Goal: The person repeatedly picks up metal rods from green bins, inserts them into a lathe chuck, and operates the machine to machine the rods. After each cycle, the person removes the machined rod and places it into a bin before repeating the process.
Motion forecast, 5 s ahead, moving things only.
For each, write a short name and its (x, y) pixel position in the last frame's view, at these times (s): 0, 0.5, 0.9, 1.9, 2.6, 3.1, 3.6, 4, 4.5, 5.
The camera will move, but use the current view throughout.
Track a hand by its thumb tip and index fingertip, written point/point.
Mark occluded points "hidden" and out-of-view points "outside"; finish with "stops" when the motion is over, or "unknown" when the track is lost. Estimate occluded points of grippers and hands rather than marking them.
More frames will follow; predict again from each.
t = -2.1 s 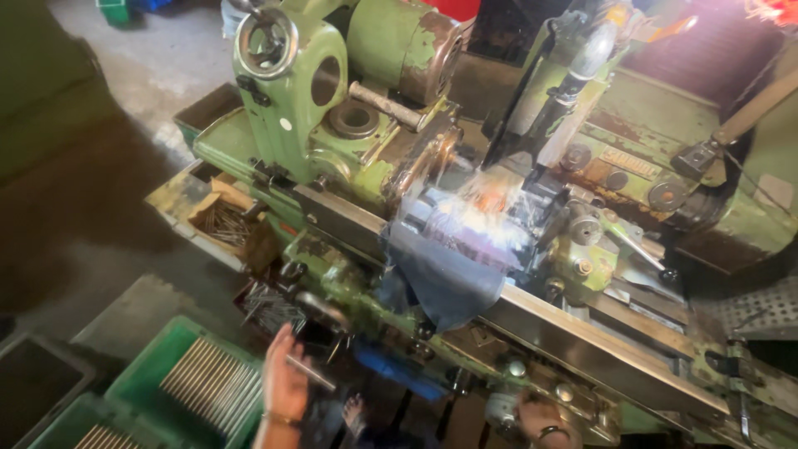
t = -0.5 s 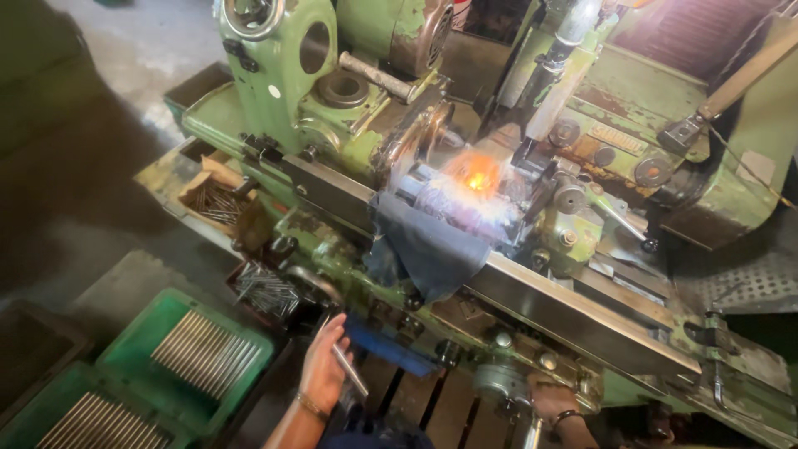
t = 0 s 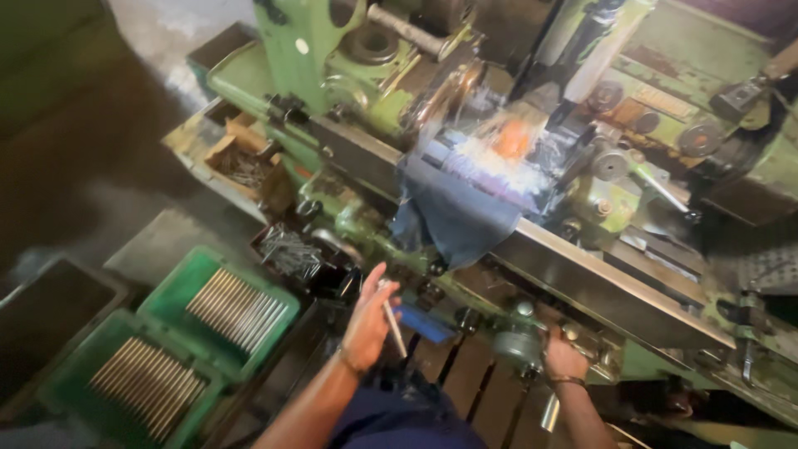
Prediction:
steel rod: (394, 324) (410, 296) (424, 306) (429, 292) hidden hidden hidden hidden hidden hidden
steel rod: hidden hidden hidden hidden hidden hidden hidden hidden (312, 277) (339, 289)
small metal drive dog clamp: (384, 286) (413, 293) (425, 304) (431, 286) (434, 293) (403, 299) (351, 270) (344, 280) (330, 269) (344, 286)
small metal wrench: hidden (439, 288) hidden hidden (450, 307) (415, 311) (365, 277) (357, 290) (349, 277) (364, 297)
left hand: (387, 290)/(383, 271) (430, 291)/(423, 290) (445, 303)/(427, 298) (444, 295)/(429, 284) (270, 305)/(277, 292) (245, 301)/(242, 287) (215, 356)/(208, 346) (194, 333)/(187, 329) (301, 253)/(329, 267) (330, 262)/(355, 285)
right hand: (543, 334)/(546, 326) (457, 282)/(446, 291) (452, 292)/(446, 309) (458, 295)/(454, 294) (451, 305)/(449, 306) (420, 310)/(417, 311) (371, 275)/(369, 278) (363, 283)/(360, 285) (350, 278)/(348, 277) (361, 299)/(362, 294)

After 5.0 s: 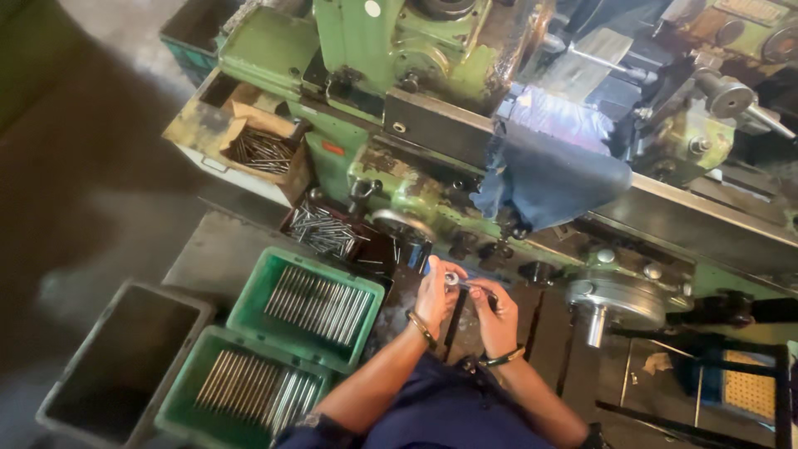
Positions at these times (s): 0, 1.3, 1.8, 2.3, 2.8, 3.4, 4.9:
steel rod: (598, 60) (598, 60) (598, 60) (598, 60) (598, 60) (597, 62) (560, 114)
steel rod: (449, 284) (516, 307) (597, 313) (646, 300) (515, 264) hidden (576, 79)
small metal drive dog clamp: (451, 279) (546, 267) (649, 263) (722, 252) (511, 255) hidden (560, 51)
small metal wrench: (475, 288) (543, 280) (616, 270) (677, 264) (769, 224) hidden hidden
tailstock lever with black knob: (773, 123) (773, 123) (773, 123) (773, 123) (773, 123) (740, 119) (714, 131)
left hand: (434, 257)/(463, 277) (492, 242)/(517, 272) (598, 265)/(585, 270) (653, 259)/(635, 258) (486, 252)/(480, 246) (590, 50)/(590, 62) (559, 79)/(557, 83)
right hand: (473, 291)/(471, 285) (549, 293)/(554, 280) (609, 267)/(624, 253) (678, 260)/(678, 259) (784, 206)/(766, 206) (759, 138)/(761, 137) (736, 145)/(737, 156)

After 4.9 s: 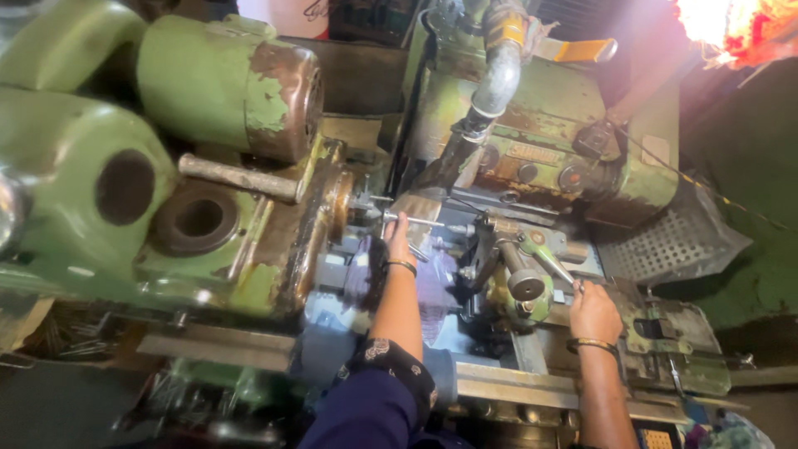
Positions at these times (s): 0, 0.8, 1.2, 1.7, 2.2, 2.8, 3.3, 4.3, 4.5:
steel rod: (413, 248) (424, 251) (446, 249) outside outside outside outside outside outside
steel rod: (414, 221) (421, 222) (431, 235) (431, 235) (431, 235) hidden hidden hidden hidden
small metal wrench: hidden (636, 300) hidden hidden hidden outside outside outside outside
tailstock lever with black knob: (556, 267) (600, 277) stops
left hand: (402, 213)/(404, 213) (405, 212)/(404, 213) (422, 219)/(411, 213) outside outside outside outside outside outside
right hand: (578, 282)/(583, 289) (628, 298)/(624, 286) (640, 433)/(633, 424) (579, 406)/(585, 411) outside outside outside outside outside

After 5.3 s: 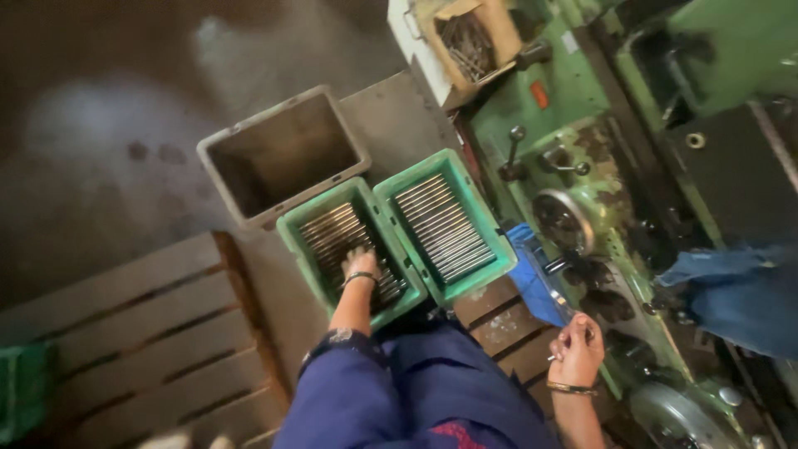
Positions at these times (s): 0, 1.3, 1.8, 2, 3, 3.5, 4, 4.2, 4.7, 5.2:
steel rod: hidden (670, 405) (750, 447) (721, 431) outside outside (673, 416) (592, 365) (621, 369) (772, 404)
small metal drive dog clamp: (561, 303) (676, 406) (754, 446) (726, 429) outside outside (668, 374) (577, 337) (609, 339) (778, 362)
small metal wrench: (574, 323) (693, 444) outside outside outside outside outside outside outside outside
left hand: (377, 267)/(373, 252) (686, 373)/(677, 410) (778, 430)/(748, 441) (743, 397)/(729, 435) outside outside (691, 383)/(684, 385) (594, 347)/(591, 341) (632, 361)/(617, 338) (797, 406)/(780, 360)
right hand: (582, 317)/(578, 317) (689, 441)/(694, 432) outside outside outside outside outside outside outside outside

